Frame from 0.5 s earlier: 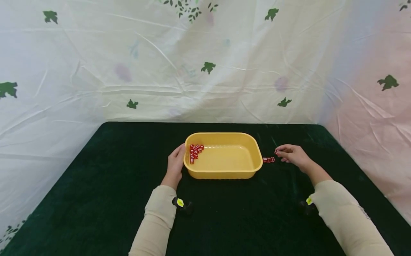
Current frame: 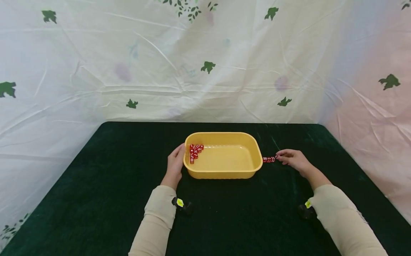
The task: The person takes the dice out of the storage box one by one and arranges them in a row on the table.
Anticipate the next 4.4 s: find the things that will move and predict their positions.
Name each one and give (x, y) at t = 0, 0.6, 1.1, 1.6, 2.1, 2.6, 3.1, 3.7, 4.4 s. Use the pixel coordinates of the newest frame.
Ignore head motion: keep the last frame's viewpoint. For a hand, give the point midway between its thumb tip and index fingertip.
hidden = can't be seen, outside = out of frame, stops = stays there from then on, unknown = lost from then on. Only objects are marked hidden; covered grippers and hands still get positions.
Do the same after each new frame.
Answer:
right hand: (278, 155) (277, 158) (277, 156) (278, 147) (269, 133) (250, 123) (227, 125) (207, 133) (195, 147)

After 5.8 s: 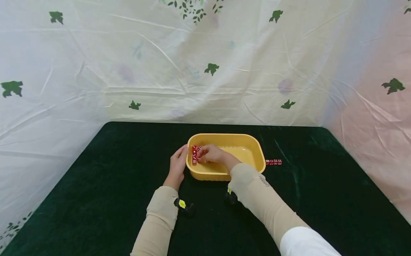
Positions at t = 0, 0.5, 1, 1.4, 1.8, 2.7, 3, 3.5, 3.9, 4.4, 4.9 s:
red die with white pips: (198, 157) (199, 157) (200, 152) (208, 143) (225, 136) (273, 139) (280, 146) (284, 154) (285, 158) (285, 161) (284, 161)
right hand: (199, 158) (199, 158) (200, 151) (207, 143) (225, 136) (274, 137) (281, 145) (286, 153) (286, 156) (285, 158) (284, 160)

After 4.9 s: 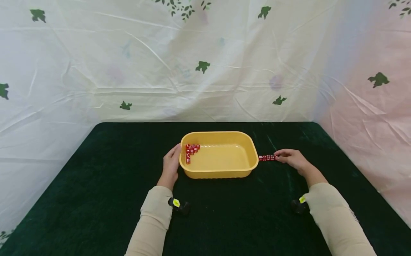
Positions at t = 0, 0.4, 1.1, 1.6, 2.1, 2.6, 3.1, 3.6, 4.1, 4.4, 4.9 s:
right hand: (276, 156) (275, 156) (275, 139) (261, 123) (235, 121) (212, 129) (197, 140) (187, 148) (186, 157) (187, 159) (187, 161)

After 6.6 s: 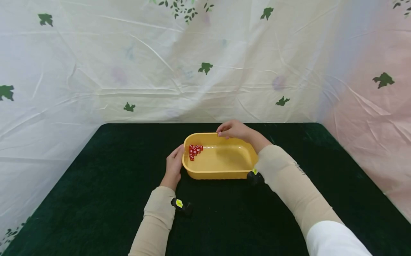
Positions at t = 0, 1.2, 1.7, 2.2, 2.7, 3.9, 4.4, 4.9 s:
red die with white pips: (220, 134) (270, 135) (280, 147) (283, 155) (283, 157) stops
right hand: (218, 134) (270, 133) (281, 145) (284, 153) (282, 156) (281, 142) (266, 125) (237, 121)

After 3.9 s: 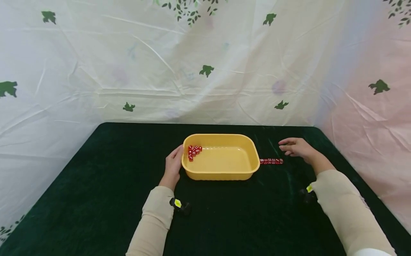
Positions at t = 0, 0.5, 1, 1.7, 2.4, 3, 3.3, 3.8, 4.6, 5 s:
right hand: (280, 144) (266, 128) (238, 124) (204, 135) (189, 149) (191, 157) (192, 158) (191, 161) (191, 158) (195, 153)

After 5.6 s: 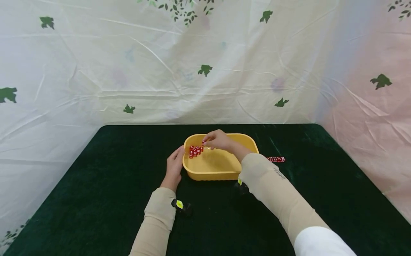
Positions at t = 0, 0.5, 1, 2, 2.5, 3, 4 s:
red die with white pips: (204, 144) (217, 137) (237, 130) (272, 140) (285, 149) (287, 156) (286, 158)
right hand: (204, 143) (217, 137) (236, 131) (273, 140) (286, 148) (287, 154) (285, 157)

